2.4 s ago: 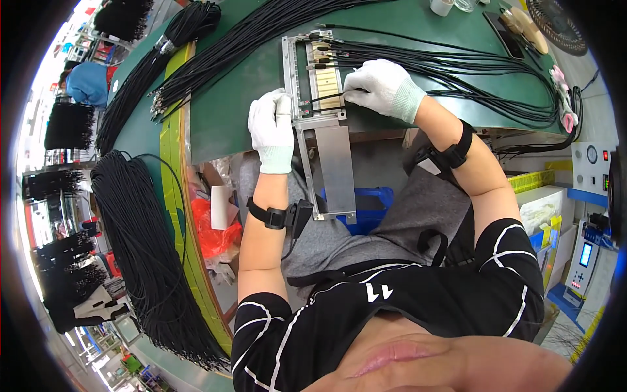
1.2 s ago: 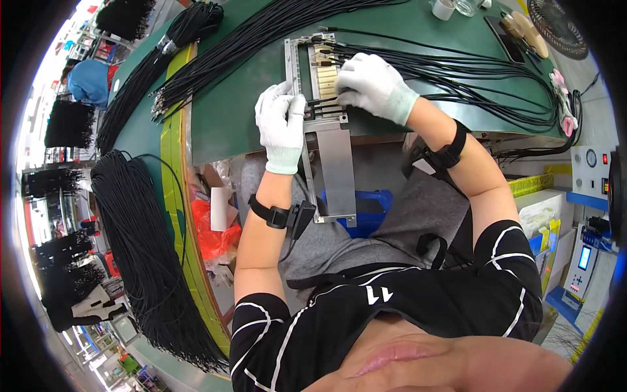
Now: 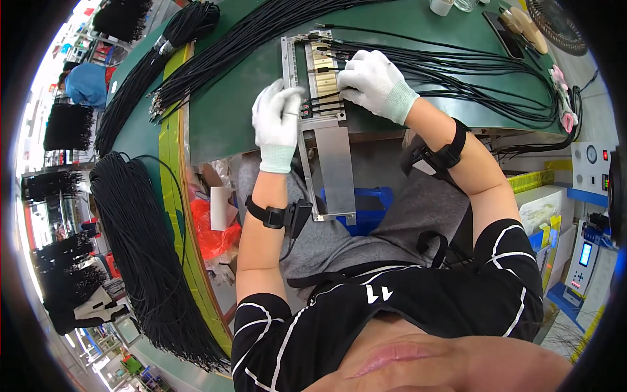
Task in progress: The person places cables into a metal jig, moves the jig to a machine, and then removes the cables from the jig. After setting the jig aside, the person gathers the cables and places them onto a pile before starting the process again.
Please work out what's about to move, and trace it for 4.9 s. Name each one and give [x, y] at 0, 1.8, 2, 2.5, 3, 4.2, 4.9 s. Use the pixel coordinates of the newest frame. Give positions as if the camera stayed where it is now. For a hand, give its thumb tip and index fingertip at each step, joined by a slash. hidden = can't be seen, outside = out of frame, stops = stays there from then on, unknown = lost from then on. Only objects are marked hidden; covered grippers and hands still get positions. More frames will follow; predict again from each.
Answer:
left hand: [298, 99]/[297, 92] [299, 94]/[298, 87] [325, 103]/[320, 87] [311, 91]/[308, 86] [283, 85]/[282, 81] [322, 97]/[318, 84] [328, 105]/[325, 96]
right hand: [346, 93]/[345, 87] [350, 87]/[353, 84] [349, 76]/[352, 73] [349, 66]/[352, 61] [342, 82]/[348, 78] [345, 64]/[348, 60] [357, 67]/[361, 60]

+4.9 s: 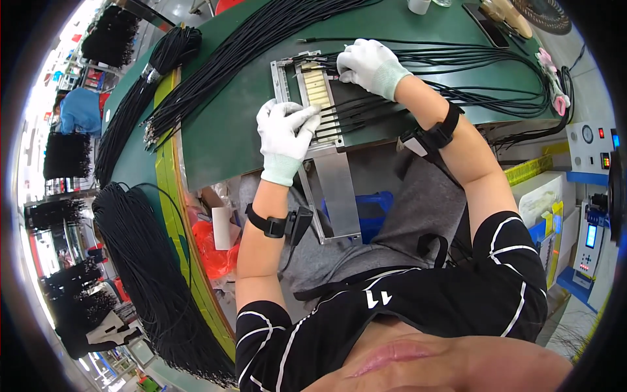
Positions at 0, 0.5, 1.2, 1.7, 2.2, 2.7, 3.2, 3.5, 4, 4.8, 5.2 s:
left hand: [316, 120]/[312, 112] [286, 108]/[282, 110] [276, 108]/[279, 104] [318, 114]/[314, 102] [285, 98]/[287, 95] [283, 104]/[275, 106] [276, 103]/[275, 99] [309, 107]/[307, 95] [305, 105]/[299, 96] [271, 98]/[269, 97] [273, 100]/[273, 95]
right hand: [341, 79]/[345, 71] [331, 104]/[331, 93] [335, 94]/[335, 90] [339, 73]/[343, 65] [331, 88]/[331, 77] [331, 93]/[331, 85] [337, 89]/[340, 87] [334, 89]/[336, 86] [336, 75]/[339, 65] [336, 86]/[337, 80] [344, 84]/[346, 80]

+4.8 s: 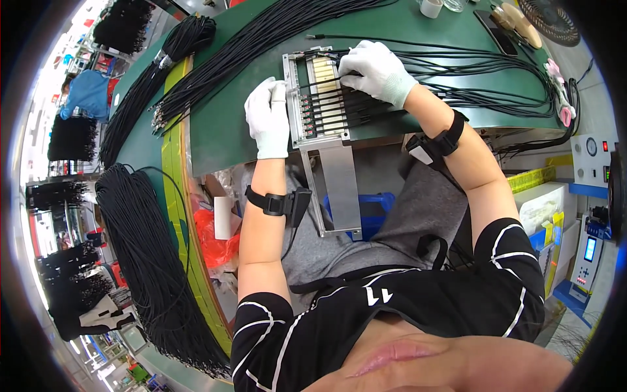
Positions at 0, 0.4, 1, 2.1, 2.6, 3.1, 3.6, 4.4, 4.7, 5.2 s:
left hand: [281, 88]/[279, 87] [283, 90]/[283, 86] [324, 101]/[321, 86] [304, 86]/[302, 82] [283, 82]/[283, 79] [286, 84]/[288, 82] [324, 94]/[317, 80] [301, 84]/[295, 82] [303, 84]/[296, 84] [286, 84]/[286, 83]
right hand: [345, 80]/[346, 75] [353, 79]/[355, 75] [351, 61]/[355, 57] [325, 91]/[326, 79] [340, 75]/[341, 69] [344, 74]/[345, 70] [343, 72]/[346, 66] [315, 87]/[320, 77] [316, 92]/[319, 85] [336, 75]/[337, 70]

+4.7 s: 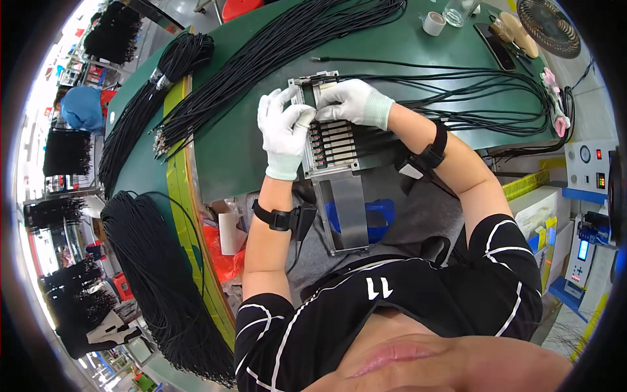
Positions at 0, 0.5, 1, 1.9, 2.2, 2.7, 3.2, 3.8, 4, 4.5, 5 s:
left hand: [310, 111]/[302, 110] [291, 109]/[291, 107] [294, 109]/[294, 102] [296, 98]/[290, 99] [295, 98]/[291, 99] [297, 102]/[290, 97] [288, 100]/[289, 95] [330, 111]/[324, 98] [326, 109]/[321, 98] [301, 97]/[295, 95] [291, 96]/[287, 97]
right hand: [322, 118]/[325, 110] [342, 100]/[342, 94] [346, 98]/[348, 94] [356, 77]/[360, 73] [352, 79]/[356, 73] [332, 96]/[332, 89] [346, 88]/[345, 85] [344, 84]/[345, 77] [351, 82]/[353, 75] [342, 87]/[343, 78] [337, 88]/[336, 82]

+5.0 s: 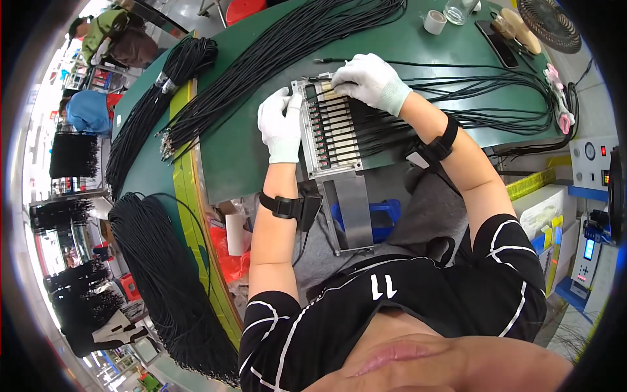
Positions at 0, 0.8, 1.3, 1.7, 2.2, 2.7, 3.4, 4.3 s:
left hand: [295, 98]/[292, 99] [294, 98]/[294, 95] [333, 106]/[324, 91] [311, 96]/[304, 97] [295, 94]/[288, 101] [293, 94]/[289, 93] [326, 103]/[321, 87] [314, 95]/[311, 93]
right hand: [340, 89]/[339, 83] [339, 81]/[342, 78] [347, 78]/[349, 73] [342, 90]/[342, 81] [340, 87]/[341, 81] [345, 79]/[350, 76] [359, 66]/[363, 62] [322, 94]/[323, 84]

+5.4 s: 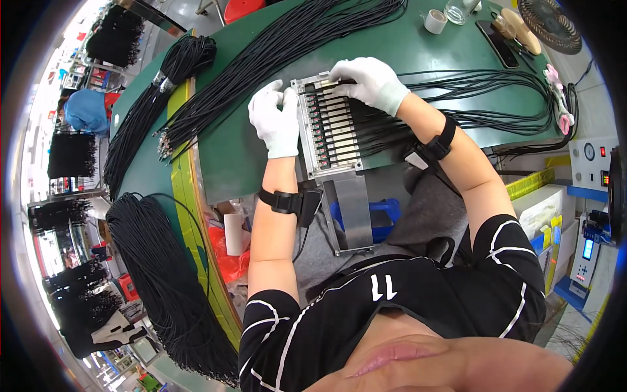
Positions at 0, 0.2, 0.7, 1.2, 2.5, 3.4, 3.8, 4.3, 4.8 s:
metal cable jig with hinged lid: [330, 144] [330, 144] [330, 144] [330, 144] [325, 120] [327, 119] [327, 119] [327, 119] [335, 91]
second metal cable jig: hidden hidden hidden hidden hidden [526, 261] [535, 244] [410, 132] [361, 140]
set of looped black cables: [461, 101] [462, 101] [463, 100] [462, 101] [462, 101] [462, 101] [462, 101] [462, 101] [416, 84]
second set of black cables: hidden hidden hidden hidden hidden [473, 266] [467, 244] [447, 187] [406, 179]
left hand: [293, 92]/[288, 98] [291, 90]/[286, 93] [291, 91]/[288, 91] [293, 90]/[289, 88] [280, 88]/[285, 81] [278, 85]/[279, 78] [305, 101]/[311, 94] [398, 172]/[399, 150] [359, 156]/[358, 144]
right hand: [338, 86]/[338, 78] [341, 76]/[343, 72] [343, 74]/[344, 73] [348, 77]/[334, 76] [420, 119]/[410, 92] [538, 281]/[545, 285] [554, 268]/[557, 261] [444, 70]/[437, 68] [326, 62]/[329, 53]

